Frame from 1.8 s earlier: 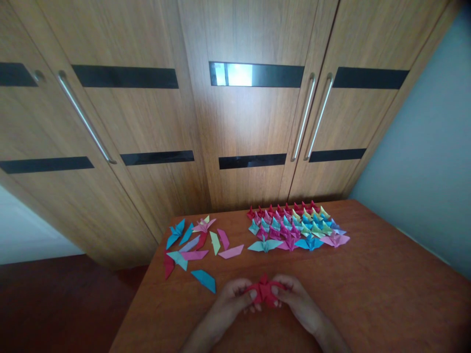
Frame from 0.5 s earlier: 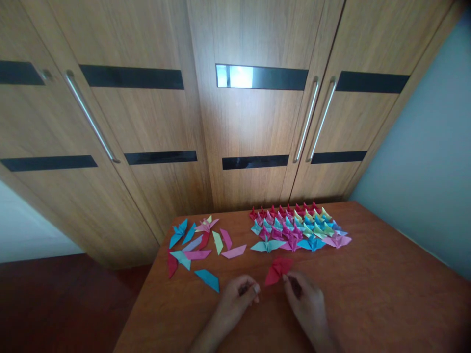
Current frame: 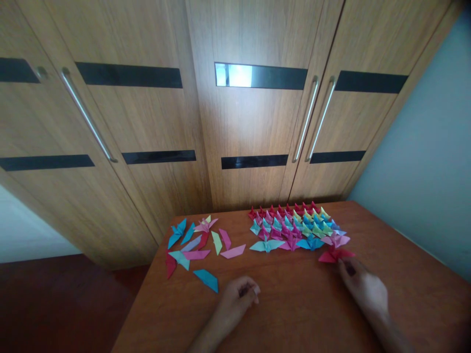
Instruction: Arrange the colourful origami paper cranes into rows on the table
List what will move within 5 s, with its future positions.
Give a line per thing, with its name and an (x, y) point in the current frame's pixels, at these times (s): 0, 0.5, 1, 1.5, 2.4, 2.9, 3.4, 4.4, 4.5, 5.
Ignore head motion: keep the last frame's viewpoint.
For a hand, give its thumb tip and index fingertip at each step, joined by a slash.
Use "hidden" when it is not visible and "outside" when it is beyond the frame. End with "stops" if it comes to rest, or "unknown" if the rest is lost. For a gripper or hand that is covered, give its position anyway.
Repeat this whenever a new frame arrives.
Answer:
pink paper crane: (204, 227) (204, 227) (204, 227) (204, 227) (207, 225) (217, 228) (259, 268) (260, 282) (260, 285) (266, 283)
left hand: (258, 288)/(258, 295) (258, 287)/(258, 295) (259, 289)/(258, 296) (258, 287)/(258, 295) (201, 223)/(199, 227) (208, 226)/(210, 229) (254, 273)/(257, 275) (253, 282)/(258, 287) (253, 285)/(258, 290) (260, 281)/(261, 291)
right hand: (341, 264)/(342, 263) (336, 259)/(337, 259) (336, 258)/(337, 258) (325, 260)/(327, 263) (273, 274)/(275, 285) (272, 273)/(276, 284) (263, 272)/(259, 279) (264, 282)/(258, 288) (263, 283)/(260, 292) (277, 278)/(277, 288)

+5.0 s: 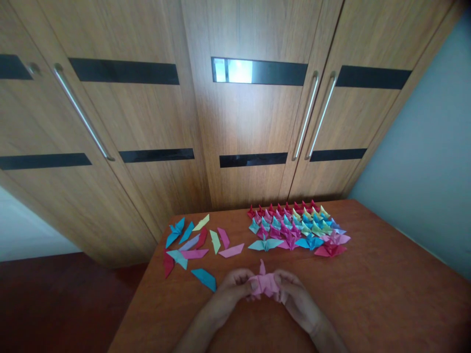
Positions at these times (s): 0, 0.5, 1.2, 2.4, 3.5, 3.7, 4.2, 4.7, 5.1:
pink paper crane: (264, 283) (264, 281) (257, 265) (305, 259) (305, 254) stops
left hand: (257, 281)/(259, 291) (253, 278)/(253, 288) (251, 268)/(250, 280) (257, 286)/(259, 293) (258, 289)/(259, 293) (258, 288)/(259, 293) (219, 250)/(220, 252) (179, 235)/(169, 236) (180, 234)/(173, 235)
right hand: (275, 278)/(275, 288) (282, 270)/(285, 282) (277, 270)/(276, 278) (312, 268)/(312, 269) (310, 261)/(312, 264) (308, 263)/(311, 268) (268, 274)/(269, 283) stops

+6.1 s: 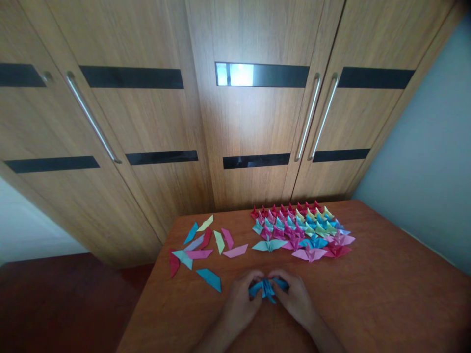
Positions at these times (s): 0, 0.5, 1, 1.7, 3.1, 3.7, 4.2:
blue paper crane: (266, 288) (266, 284) (268, 285) (267, 279) (280, 261) (278, 260) (281, 257)
left hand: (259, 294)/(267, 279) (261, 287)/(263, 294) (263, 285)/(265, 294) (255, 277)/(254, 286) (257, 280)/(258, 288) stops
right hand: (272, 281)/(268, 282) (271, 282)/(268, 281) (274, 282)/(274, 294) (286, 270)/(288, 283) (287, 268)/(288, 273) (285, 266)/(287, 272) (288, 263)/(290, 269)

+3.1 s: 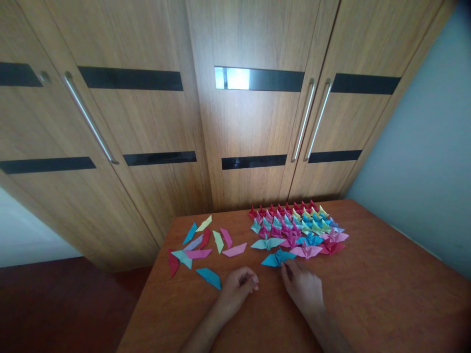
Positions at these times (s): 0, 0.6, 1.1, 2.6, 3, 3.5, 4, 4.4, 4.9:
blue paper boat: (210, 277) (210, 277) (210, 277) (210, 277) (214, 281) (220, 280) stops
left hand: (256, 277)/(257, 285) (255, 279)/(257, 285) (256, 279)/(257, 286) (238, 268)/(241, 272) (200, 285)/(216, 273) (213, 284)/(218, 278) stops
right hand: (285, 265)/(286, 270) (283, 264)/(285, 270) (286, 261)/(288, 266) (272, 278)/(272, 287) stops

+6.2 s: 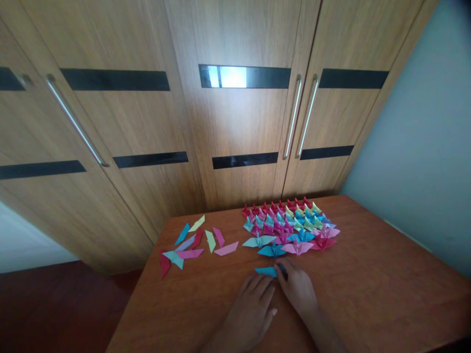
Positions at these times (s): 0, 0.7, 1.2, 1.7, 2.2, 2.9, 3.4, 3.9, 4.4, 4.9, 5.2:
red paper boat: (165, 265) (165, 265) (165, 265) (165, 265) (163, 263) (158, 264) (152, 261) (240, 267) (274, 287) (299, 268) (297, 263)
left hand: (277, 313)/(279, 289) (280, 307)/(279, 282) (279, 307)/(280, 282) (185, 264)/(185, 251) (168, 263)/(161, 259) (157, 269)/(157, 268) (149, 265)/(149, 260) (235, 270)/(235, 271) (264, 291)/(265, 296) (262, 293)/(264, 302) (261, 294)/(265, 305)
right hand: (280, 267)/(276, 265) (291, 271)/(287, 273) (291, 271)/(287, 273) (291, 272)/(287, 274) (291, 272)/(287, 275) (291, 272)/(287, 274) (291, 272)/(287, 274) (280, 279)/(276, 280) (280, 280)/(279, 278) (302, 265)/(310, 262) (299, 260)/(309, 259)

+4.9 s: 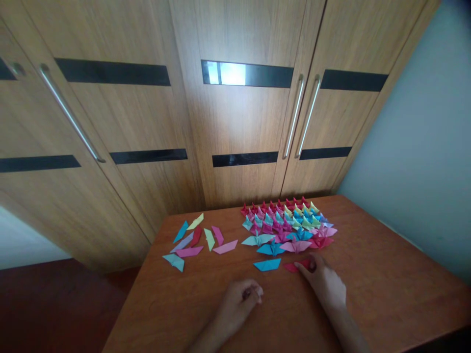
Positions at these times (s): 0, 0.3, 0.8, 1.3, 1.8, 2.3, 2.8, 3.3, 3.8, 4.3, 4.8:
pale mint paper boat: (174, 262) (174, 262) (174, 262) (174, 262) (177, 267) (183, 266) (191, 269) (247, 273) (267, 285) (305, 262) (320, 256)
left hand: (261, 291)/(262, 299) (260, 292)/(264, 302) (258, 289)/(262, 299) (196, 258)/(204, 252) (173, 270)/(182, 261) (164, 277)/(183, 261) (188, 271)/(194, 268) (248, 277)/(246, 277) (268, 287)/(264, 287) (259, 281)/(259, 277) (257, 283)/(259, 277)
right hand: (300, 263)/(307, 260) (297, 258)/(306, 258) (302, 258)/(307, 256) (275, 276)/(274, 281) (277, 278)/(275, 281) (278, 277)/(275, 282) (277, 277)/(274, 283) (273, 276)/(268, 282) (267, 281)/(267, 286) (310, 261)/(309, 258) (323, 255)/(328, 256)

